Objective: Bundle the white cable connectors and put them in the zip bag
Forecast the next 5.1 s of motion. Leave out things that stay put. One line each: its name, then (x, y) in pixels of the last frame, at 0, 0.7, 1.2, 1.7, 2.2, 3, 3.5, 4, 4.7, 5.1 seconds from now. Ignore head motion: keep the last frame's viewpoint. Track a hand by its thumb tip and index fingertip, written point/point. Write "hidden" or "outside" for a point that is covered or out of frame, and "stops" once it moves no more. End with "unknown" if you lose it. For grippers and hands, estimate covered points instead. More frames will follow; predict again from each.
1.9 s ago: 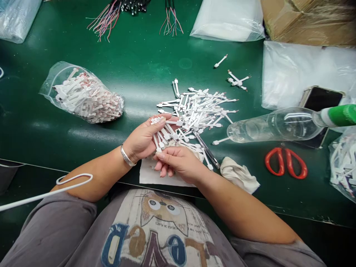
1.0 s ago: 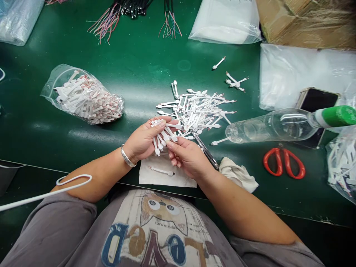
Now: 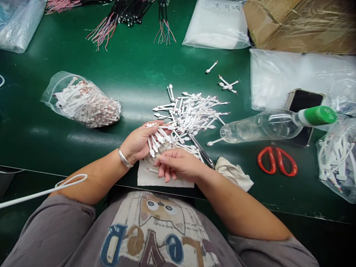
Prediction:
bunch of white cable connectors: (157, 138) (164, 138) (168, 157) (172, 149) (176, 141) (171, 137) (169, 137) (169, 136) (166, 142) (166, 141)
left hand: (159, 126)/(163, 122) (170, 137)/(177, 132) (176, 189)/(189, 137) (182, 188)/(197, 148) (172, 136)/(156, 114) (172, 138)/(176, 128) (171, 135)/(171, 126) (169, 134)/(169, 123) (177, 145)/(176, 145) (174, 142)/(175, 146)
right hand: (157, 156)/(155, 166) (167, 146)/(152, 157) (168, 149)/(155, 149) (160, 149)/(151, 141) (167, 148)/(158, 153) (163, 148)/(157, 154) (164, 143)/(158, 148) (165, 142)/(159, 147) (160, 152)/(157, 160) (161, 152)/(155, 163)

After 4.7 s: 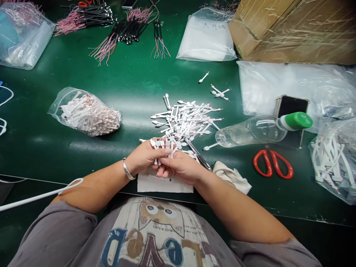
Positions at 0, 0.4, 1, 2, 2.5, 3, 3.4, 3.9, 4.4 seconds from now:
bunch of white cable connectors: (164, 148) (163, 147) (164, 147) (164, 147) (163, 148) (163, 149) (164, 154) (163, 149) (159, 171)
left hand: (174, 150)/(173, 151) (171, 148)/(172, 152) (172, 150)/(176, 147) (173, 151)/(173, 147) (174, 152)/(173, 149) (173, 154)/(175, 146) (176, 165)/(177, 147) (170, 147)/(167, 132) (153, 171)/(153, 173)
right hand: (158, 158)/(155, 166) (158, 158)/(153, 168) (160, 160)/(154, 168) (157, 162)/(153, 169) (157, 162)/(153, 170) (157, 162)/(153, 169) (155, 173)/(157, 179) (159, 155)/(159, 169) (154, 177)/(164, 185)

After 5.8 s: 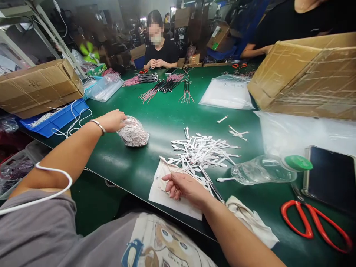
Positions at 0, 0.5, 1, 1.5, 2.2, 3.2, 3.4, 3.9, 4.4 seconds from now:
bunch of white cable connectors: hidden hidden hidden (186, 154) (183, 151) (180, 164) (179, 163) (179, 163) (171, 173)
left hand: (125, 125)/(126, 122) (162, 157)/(163, 158) (179, 158)/(183, 140) (179, 158)/(184, 150) (179, 153)/(180, 152) (185, 167)/(177, 170) (184, 162)/(178, 167) (184, 162)/(180, 167) (183, 155)/(181, 166)
right hand: (170, 172)/(163, 180) (161, 201)/(165, 209) (163, 202)/(166, 210) (163, 202)/(168, 210) (183, 162)/(185, 163) (182, 161)/(183, 163) (185, 159)/(186, 162) (185, 159)/(185, 162) (180, 169)/(176, 167)

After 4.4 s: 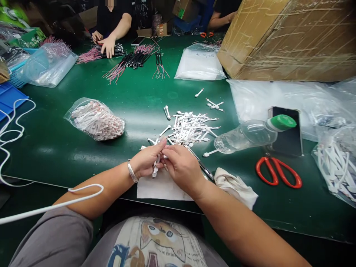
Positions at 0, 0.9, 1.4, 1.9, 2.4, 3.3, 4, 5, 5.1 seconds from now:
bunch of white cable connectors: (157, 162) (166, 155) (154, 137) (163, 145) (161, 143) (172, 173) (164, 157) (166, 151) (166, 150)
left hand: (167, 138)/(167, 152) (177, 154)/(171, 160) (165, 137)/(163, 133) (171, 145)/(170, 138) (169, 142)/(167, 135) (173, 168)/(192, 156) (177, 154)/(182, 150) (159, 129)/(164, 133) (164, 134)/(165, 140)
right hand: (167, 155)/(161, 154) (176, 154)/(164, 137) (174, 142)/(166, 143) (174, 143)/(168, 140) (177, 141)/(173, 134) (162, 170)/(153, 154) (157, 168)/(161, 178) (160, 158)/(160, 165) (161, 157)/(161, 164)

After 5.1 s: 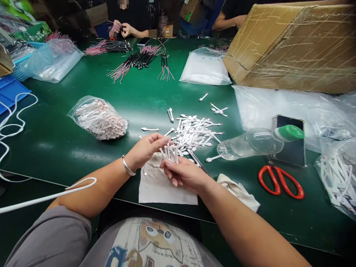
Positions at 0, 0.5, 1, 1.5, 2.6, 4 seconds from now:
left hand: (169, 138)/(169, 143) (167, 140)/(169, 144) (176, 150)/(181, 145) (173, 147)/(179, 143) (168, 143)/(170, 141) (177, 153)/(175, 154)
right hand: (164, 160)/(163, 167) (167, 155)/(163, 160) (166, 159)/(167, 172) (166, 162)/(160, 166) (178, 146)/(179, 151) (178, 147)/(175, 150)

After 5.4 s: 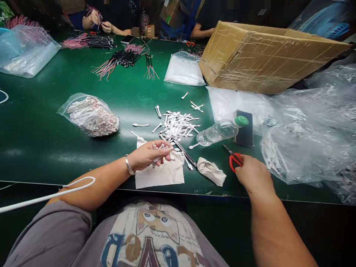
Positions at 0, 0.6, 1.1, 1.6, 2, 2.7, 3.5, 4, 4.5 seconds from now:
bunch of white cable connectors: (161, 151) (164, 154) (163, 154) (163, 154) (163, 154) (163, 153) (155, 147) (148, 137) (149, 137)
red-handled scissors: (234, 158) (192, 164) (189, 160) (189, 160) (188, 160) (229, 165) stops
left hand: (172, 149)/(171, 149) (174, 153)/(174, 152) (173, 155)/(174, 153) (172, 156)/(175, 154) (172, 155)/(175, 154) (173, 152)/(177, 148) (166, 141)/(162, 144) (153, 130)/(151, 127) (151, 129)/(154, 127)
right hand: (241, 166)/(238, 157) (182, 168)/(192, 161) (177, 165)/(187, 157) (176, 165)/(187, 159) (177, 163)/(188, 159) (228, 165)/(232, 167) (161, 130)/(161, 134) (155, 145)/(155, 147) (161, 139)/(160, 145)

